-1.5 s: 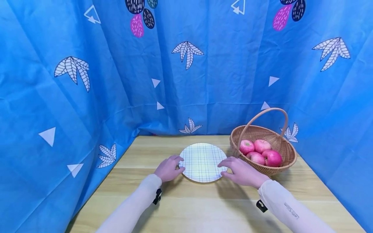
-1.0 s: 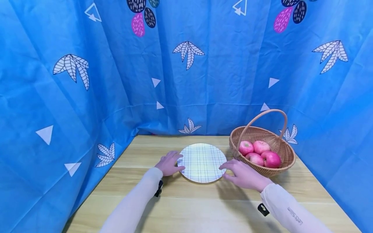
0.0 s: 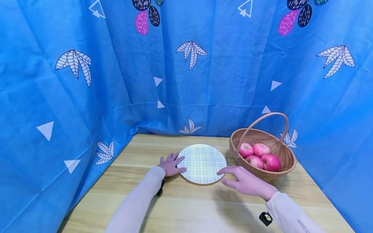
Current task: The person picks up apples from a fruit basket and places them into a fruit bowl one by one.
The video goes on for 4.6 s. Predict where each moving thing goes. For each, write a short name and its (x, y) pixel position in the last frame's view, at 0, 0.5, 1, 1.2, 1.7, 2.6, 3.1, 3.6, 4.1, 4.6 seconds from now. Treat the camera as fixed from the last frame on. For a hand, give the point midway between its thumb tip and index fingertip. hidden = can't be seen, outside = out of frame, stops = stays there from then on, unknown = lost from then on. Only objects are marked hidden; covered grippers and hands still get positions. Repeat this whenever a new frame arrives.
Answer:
right hand: (217, 178) (221, 174) (229, 167) (234, 164) (245, 158) (255, 140) (256, 132) (258, 129) (260, 130) (262, 133)

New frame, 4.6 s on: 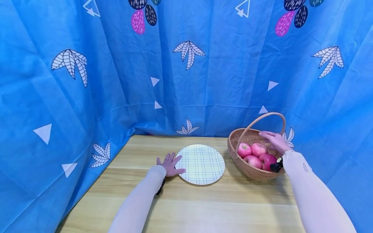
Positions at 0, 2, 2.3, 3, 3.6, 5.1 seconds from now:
right hand: (259, 132) (258, 143) (259, 145) (256, 150) (255, 153) (258, 146)

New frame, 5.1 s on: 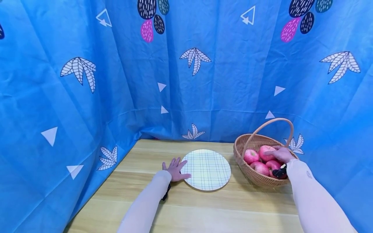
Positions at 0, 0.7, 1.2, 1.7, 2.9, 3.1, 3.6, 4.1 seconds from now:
pink-red apple: (267, 153) (268, 151) (270, 148) (272, 147) (278, 150) (276, 150) (274, 148) (273, 147)
right hand: (265, 152) (265, 149) (267, 145) (270, 144) (275, 146) (274, 146) (271, 144) (270, 143)

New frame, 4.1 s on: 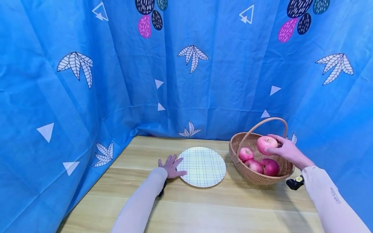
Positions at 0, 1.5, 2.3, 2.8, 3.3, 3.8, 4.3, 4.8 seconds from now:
pink-red apple: (268, 146) (262, 144) (249, 145) (246, 145) (233, 144) (221, 141) (213, 141) (205, 141)
right hand: (265, 142) (260, 141) (247, 142) (244, 142) (231, 142) (218, 138) (209, 138) (201, 138)

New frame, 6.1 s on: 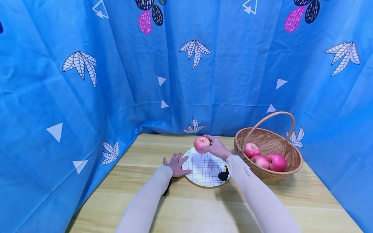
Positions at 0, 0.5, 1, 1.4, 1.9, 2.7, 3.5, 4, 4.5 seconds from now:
pink-red apple: (202, 145) (200, 147) (200, 149) (198, 152) stops
right hand: (199, 142) (197, 145) (197, 147) (195, 149) (196, 150) (195, 150) (199, 151) (201, 152) (204, 151)

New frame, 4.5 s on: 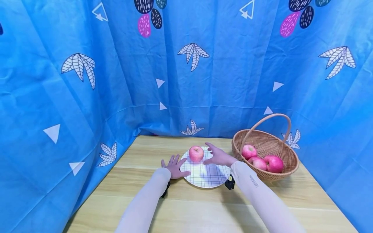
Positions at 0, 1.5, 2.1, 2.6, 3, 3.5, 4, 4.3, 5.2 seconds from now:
right hand: (202, 153) (219, 155) (228, 155) (236, 154) (239, 155) (245, 153) (250, 150) (252, 147) (255, 141)

